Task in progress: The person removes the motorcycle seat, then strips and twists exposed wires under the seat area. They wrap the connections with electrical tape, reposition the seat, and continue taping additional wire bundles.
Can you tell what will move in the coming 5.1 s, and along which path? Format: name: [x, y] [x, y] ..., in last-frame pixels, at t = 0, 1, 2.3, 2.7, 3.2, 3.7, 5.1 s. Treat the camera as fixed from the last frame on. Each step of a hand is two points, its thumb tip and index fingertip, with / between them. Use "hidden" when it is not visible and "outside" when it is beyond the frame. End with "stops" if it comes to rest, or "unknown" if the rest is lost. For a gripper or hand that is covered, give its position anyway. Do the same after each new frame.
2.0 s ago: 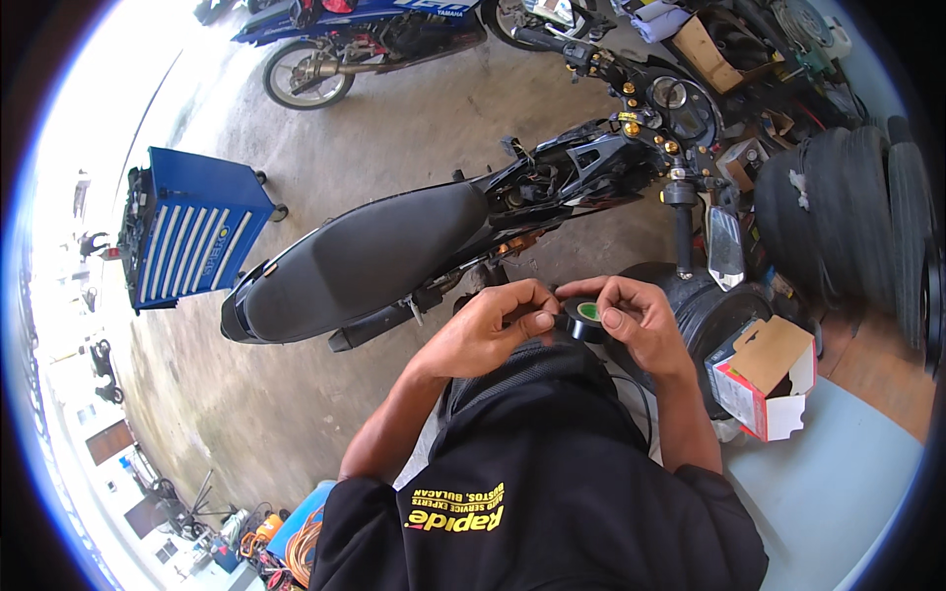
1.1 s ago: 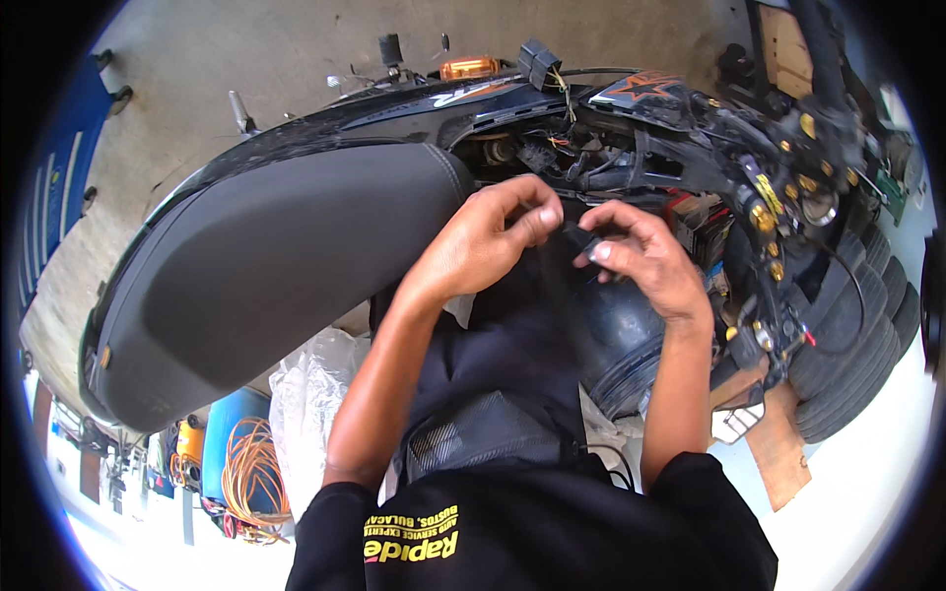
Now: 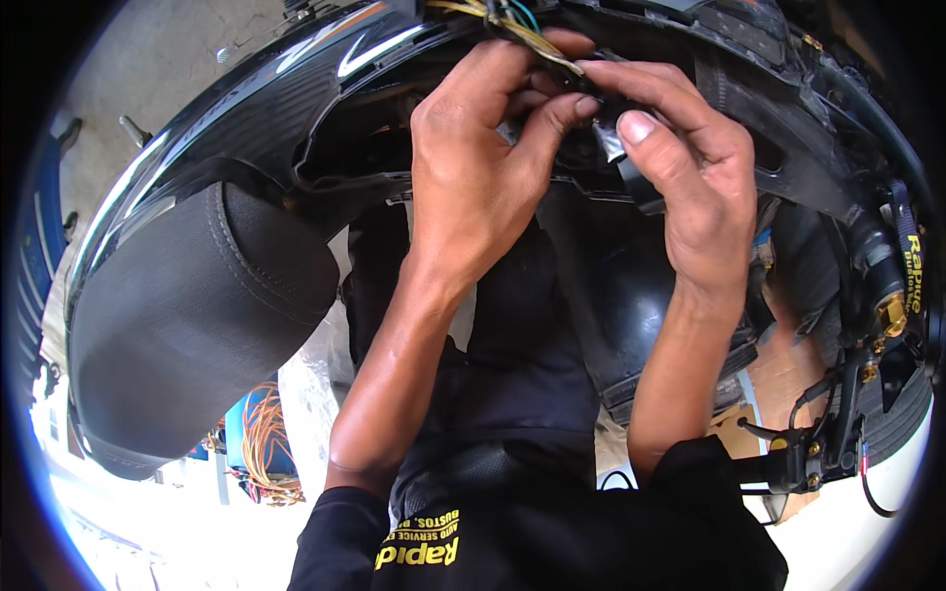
black electrical tape roll: [628, 163] [647, 201] [656, 195] [700, 178] [713, 163] [717, 151] [705, 142]
wire bundle with black relay connectors: [529, 35] [583, 36] [628, 30] [625, 31] [637, 41] [635, 32] [612, 38]
left hand: [576, 103]/[570, 56] [593, 52]/[602, 36] [597, 72]/[620, 31] [615, 78]/[615, 37] [599, 86]/[615, 36] [611, 81]/[599, 29] [533, 74]/[562, 19]
right hand: [630, 118]/[594, 70] [597, 157]/[597, 101] [603, 148]/[624, 97] [636, 170]/[710, 112] [663, 169]/[699, 161] [693, 171]/[713, 163] [675, 170]/[704, 151]

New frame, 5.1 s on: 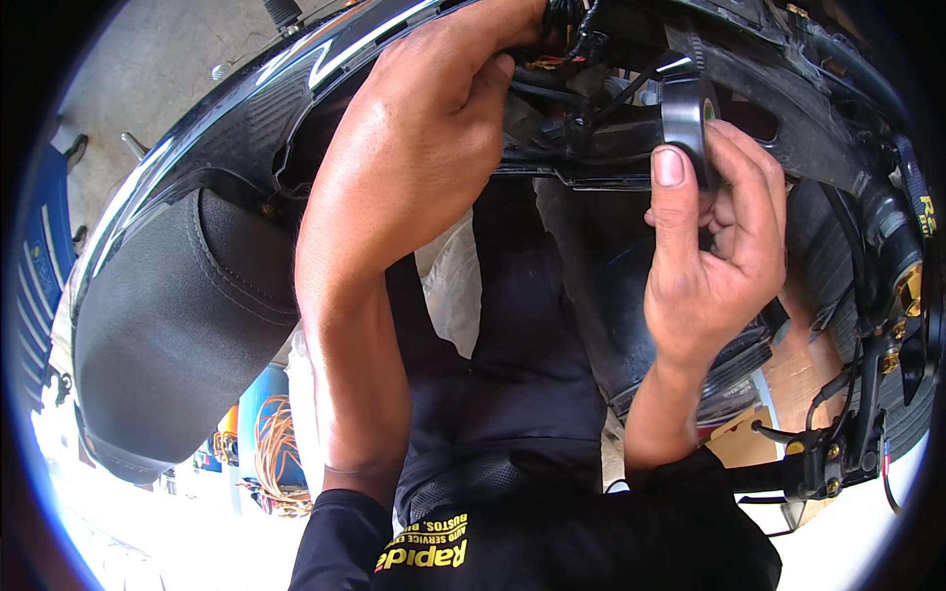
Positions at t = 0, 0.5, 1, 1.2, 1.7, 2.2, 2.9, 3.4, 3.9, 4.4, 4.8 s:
black electrical tape roll: [687, 118] [666, 127] [661, 120] [648, 108] [622, 100] [640, 95] [665, 176] [586, 221] [575, 233] [566, 228] [562, 235]
wire bundle with black relay connectors: [571, 18] [576, 20] [575, 19] [600, 21] [582, 13] [582, 0] outside outside stops
left hand: [495, 67]/[520, 8] [520, 72]/[528, 19] [572, 47]/[582, 12] [570, 62]/[573, 12] [559, 64]/[569, 10] [558, 61]/[562, 5] [547, 60]/[547, 17] [546, 196]/[526, 128] [533, 244]/[528, 215] [514, 240]/[505, 222] [513, 223]/[505, 219]
right hand: [657, 153]/[688, 129] [633, 158]/[662, 135] [625, 147]/[657, 124] [607, 140]/[648, 112] [580, 119]/[617, 90] [598, 114]/[636, 95] [653, 184]/[670, 196] [563, 264]/[595, 227] [561, 271]/[588, 249] [541, 270]/[574, 240] [554, 259]/[590, 259]

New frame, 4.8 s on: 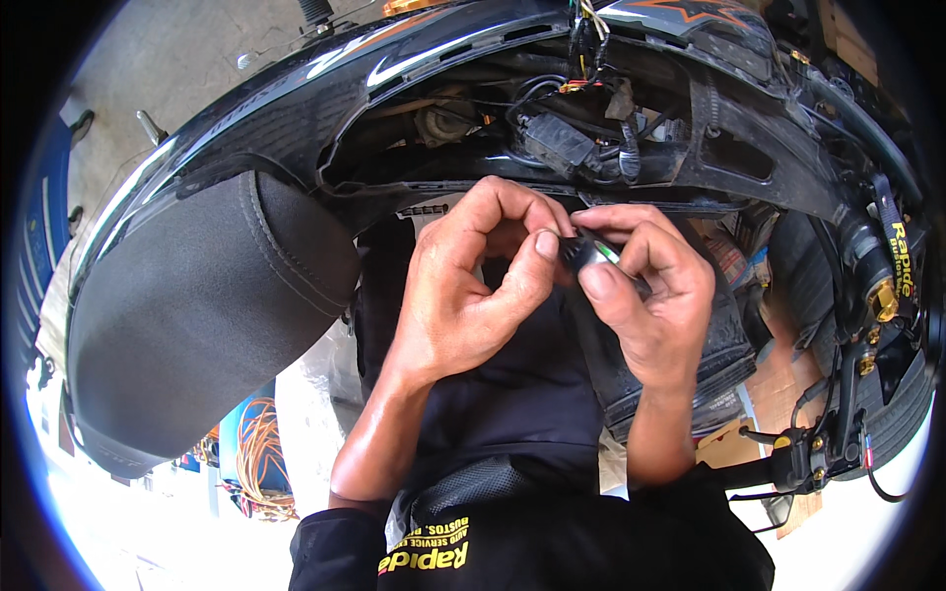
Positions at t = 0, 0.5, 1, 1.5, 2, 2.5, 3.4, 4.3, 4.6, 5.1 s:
black electrical tape roll: [591, 251] [714, 203] [712, 165] [707, 122] [701, 113] [674, 99] [666, 113] [580, 98] [478, 122] [494, 87]
wire bundle with black relay connectors: [587, 33] [587, 33] [558, 28] [517, 12] [571, 31] [568, 48] [603, 52] [562, 37] [527, 17] [568, 58]
left hand: [550, 238]/[542, 235] [577, 115]/[547, 73] [592, 90]/[571, 47] [551, 17]/[610, 45] [630, 88]/[618, 79] [617, 96]/[592, 101] [638, 131]/[620, 120] [639, 125]/[600, 128] [594, 101]/[559, 117] [556, 114]/[527, 99]
right hand: [585, 271]/[611, 273] [675, 159]/[678, 149] [695, 91]/[698, 79] [721, 62]/[716, 90] [716, 44]/[721, 91] [664, 17]/[700, 65] [656, 22]/[683, 92] [523, 114]/[576, 82] [497, 143]/[502, 94] [586, 113]/[568, 76]

